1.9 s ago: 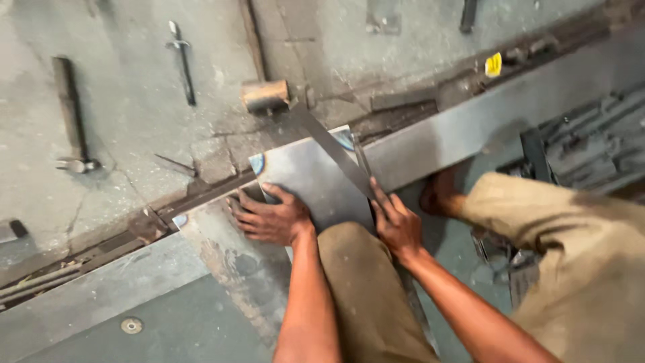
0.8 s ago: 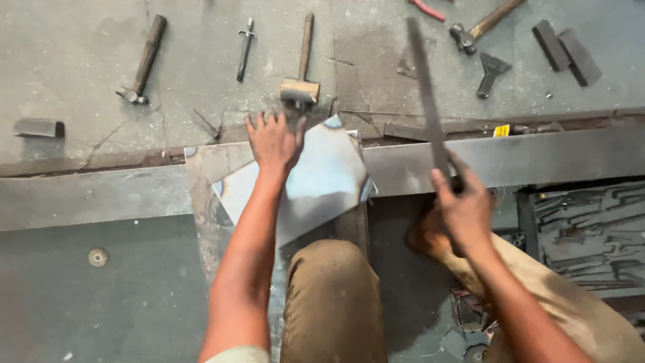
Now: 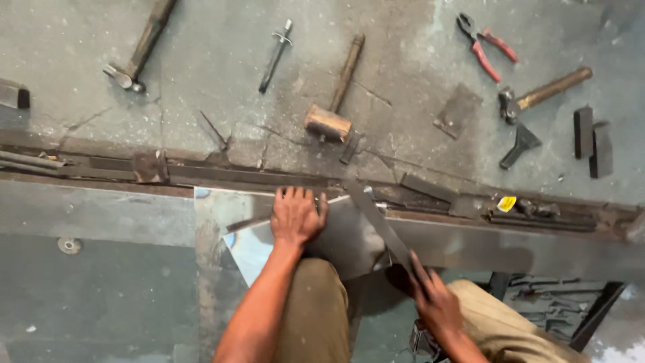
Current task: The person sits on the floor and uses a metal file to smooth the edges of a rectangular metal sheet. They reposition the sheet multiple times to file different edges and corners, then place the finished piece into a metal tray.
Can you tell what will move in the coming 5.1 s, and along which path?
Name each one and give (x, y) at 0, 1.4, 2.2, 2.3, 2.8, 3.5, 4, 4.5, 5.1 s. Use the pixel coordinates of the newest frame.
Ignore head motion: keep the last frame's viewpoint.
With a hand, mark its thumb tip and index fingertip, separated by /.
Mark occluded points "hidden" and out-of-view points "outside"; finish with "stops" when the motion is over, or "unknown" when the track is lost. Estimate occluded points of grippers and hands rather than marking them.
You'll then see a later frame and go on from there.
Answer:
long flat metal file: (391, 240) (396, 216) (401, 219) (369, 159) (345, 119) (433, 281) (412, 260) (393, 201) (432, 289)
small rectangular metal sheet: (307, 242) (311, 235) (313, 228) (315, 233) (310, 222) (313, 228) (311, 231) (306, 228) (313, 223)
left hand: (324, 196)/(309, 197) (327, 177)/(313, 186) (332, 174)/(316, 185) (331, 176)/(316, 188) (325, 176)/(311, 188) (344, 172)/(325, 184) stops
right hand: (404, 253)/(403, 224) (413, 235)/(408, 207) (418, 241)/(412, 211) (403, 209)/(399, 182) (389, 189)/(391, 157) (423, 291)/(426, 244) (398, 260)/(396, 232) (389, 245)/(399, 211) (413, 289)/(407, 233)

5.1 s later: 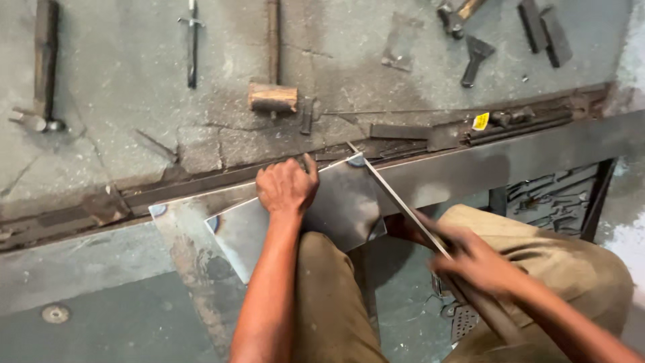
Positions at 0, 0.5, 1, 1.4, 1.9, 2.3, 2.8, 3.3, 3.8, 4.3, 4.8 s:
long flat metal file: (428, 234) (424, 254) (479, 155) (432, 161) (461, 160) (440, 175) (472, 167) (368, 147) (369, 149) (440, 142) (432, 162)
left hand: (306, 157)/(294, 176) (309, 155)/(298, 174) (308, 146)/(300, 163) (311, 148)/(305, 164) (312, 142)/(310, 156) (312, 141)/(309, 158) (309, 142)/(307, 156) (311, 146)/(306, 162) (311, 147)/(304, 162) (309, 144)/(302, 159) (302, 143)/(297, 155)
right hand: (411, 241)/(388, 191) (396, 230)/(385, 193) (459, 177)/(417, 141) (433, 167)/(374, 151) (443, 164)/(390, 154) (440, 184)/(379, 164) (449, 178)/(404, 151) (381, 195)/(369, 150) (378, 199)/(370, 152) (448, 160)/(412, 132) (425, 176)/(376, 156)

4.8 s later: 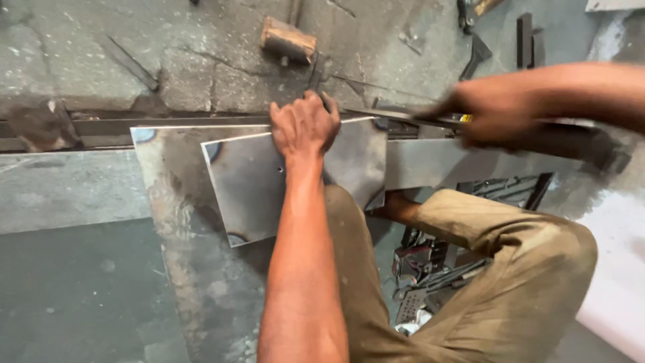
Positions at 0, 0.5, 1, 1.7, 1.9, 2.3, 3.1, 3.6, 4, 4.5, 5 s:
long flat metal file: (474, 129) (503, 137) (395, 151) (449, 148) (429, 170) (455, 160) (368, 97) (362, 130) (367, 124) (371, 143) (371, 133)
small rectangular metal sheet: (297, 177) (299, 173) (300, 173) (307, 161) (308, 162) (309, 159) (284, 164) (282, 165) (282, 163) stops
left hand: (324, 91)/(313, 106) (326, 89)/(315, 104) (324, 92)/(311, 107) (322, 88)/(303, 100) (323, 86)/(303, 98) (318, 85)/(300, 97) (298, 83)/(290, 95) stops
right hand: (466, 142)/(409, 117) (484, 154)/(429, 123) (400, 194)/(395, 138) (425, 181)/(421, 141) (398, 175)/(407, 133) (387, 176)/(425, 125) (373, 149)/(378, 123) (376, 164)/(378, 138) (378, 164)/(381, 141) (380, 168)/(380, 142) (384, 165)/(380, 140)

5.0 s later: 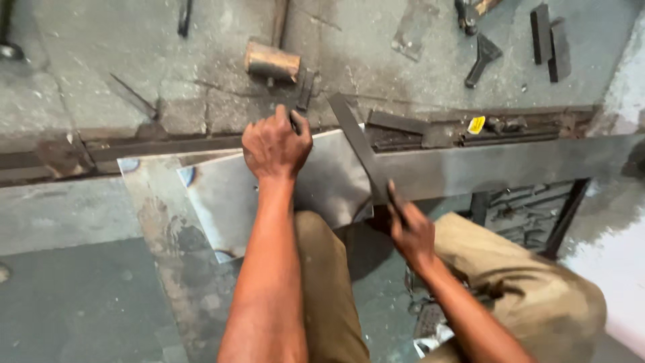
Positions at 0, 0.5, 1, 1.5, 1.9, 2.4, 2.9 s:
long flat metal file: (371, 166) (359, 109) (411, 180) (404, 119) (483, 67) (466, 56) (466, 56)
small rectangular metal sheet: (279, 192) (283, 198) (293, 189) (305, 189) (293, 206) (295, 163) (297, 29)
left hand: (294, 113)/(287, 124) (297, 117)/(289, 128) (304, 113)/(296, 123) (312, 116)/(303, 128) (293, 131)/(285, 144) (272, 95)/(253, 97) (283, 306)/(268, 322)
right hand: (389, 195)/(385, 170) (383, 164)/(384, 145) (384, 192)/(406, 143) (366, 155)/(392, 123) (470, 103)/(484, 69) (342, 132)/(312, 72) (310, 32)/outside

